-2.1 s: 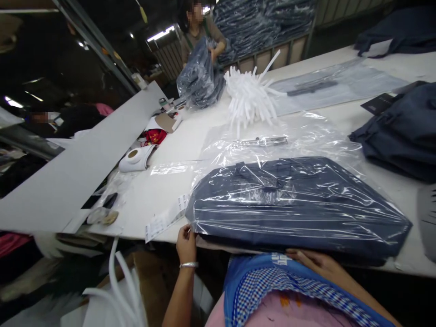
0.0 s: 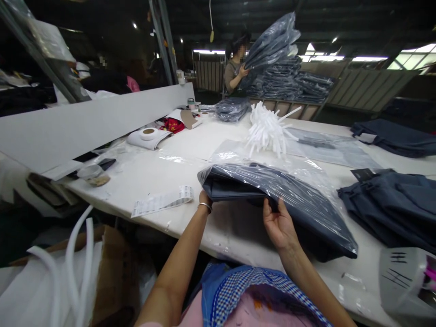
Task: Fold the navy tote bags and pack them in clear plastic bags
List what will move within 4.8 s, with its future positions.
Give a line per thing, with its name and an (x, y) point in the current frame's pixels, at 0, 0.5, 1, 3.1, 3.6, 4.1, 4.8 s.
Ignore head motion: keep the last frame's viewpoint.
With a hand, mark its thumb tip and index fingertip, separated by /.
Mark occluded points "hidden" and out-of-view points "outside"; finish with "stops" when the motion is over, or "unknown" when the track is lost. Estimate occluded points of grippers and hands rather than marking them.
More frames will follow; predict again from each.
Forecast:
navy tote bag: (276, 200) (271, 199) (277, 187) (264, 192) (266, 190) (299, 194) (285, 191)
clear plastic bag: (279, 189) (274, 186) (280, 178) (266, 195) (267, 197) (300, 204) (274, 209)
right hand: (278, 198)/(279, 195) (281, 196)/(280, 190) (290, 190)/(286, 183) unknown

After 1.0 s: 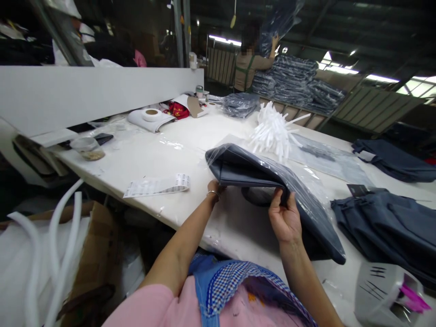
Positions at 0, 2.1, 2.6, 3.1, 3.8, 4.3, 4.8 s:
navy tote bag: (276, 189) (262, 192) (263, 190) (296, 199) (283, 193) (263, 187) (268, 189)
clear plastic bag: (281, 180) (263, 195) (264, 197) (296, 208) (269, 210) (264, 209) (260, 208)
left hand: (226, 178)/(224, 177) (339, 257)/(354, 251) (349, 291)/(348, 290) (250, 190)/(250, 179) (185, 199)/(183, 202) unknown

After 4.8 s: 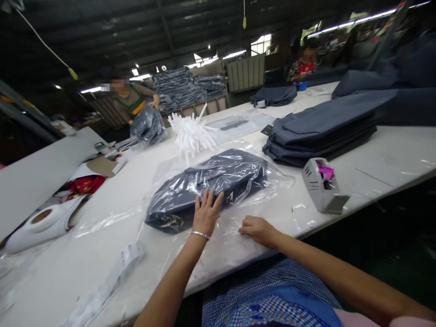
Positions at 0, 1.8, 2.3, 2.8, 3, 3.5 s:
navy tote bag: (208, 189) hidden hidden (215, 193) (214, 197) (211, 197)
clear plastic bag: (215, 209) (235, 185) (229, 193) (223, 201) (220, 210) (221, 211)
right hand: (242, 229)/(242, 232) (264, 203)/(259, 189) unknown

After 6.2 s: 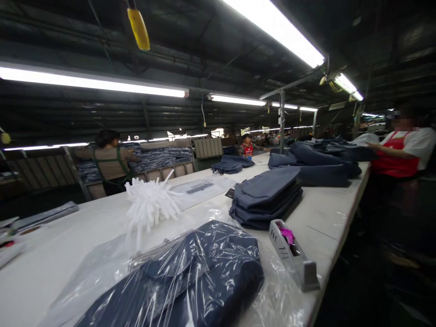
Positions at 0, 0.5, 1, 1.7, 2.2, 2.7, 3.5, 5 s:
navy tote bag: (176, 301) (169, 317) (177, 311) (172, 270) (161, 241) (160, 239) outside (179, 324)
clear plastic bag: (183, 313) outside outside (172, 263) (162, 233) (161, 233) outside outside

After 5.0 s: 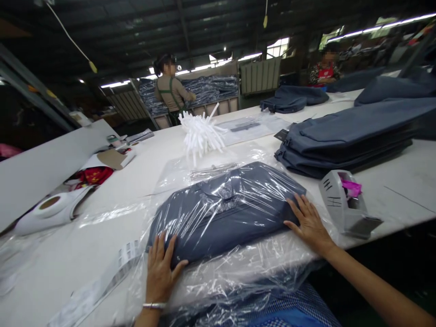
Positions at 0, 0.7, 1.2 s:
left hand: (185, 256)/(175, 236) (199, 271)/(195, 251) (263, 250)/(266, 243)
right hand: (286, 221)/(289, 200) (302, 257)/(296, 249) (295, 269)/(285, 271)

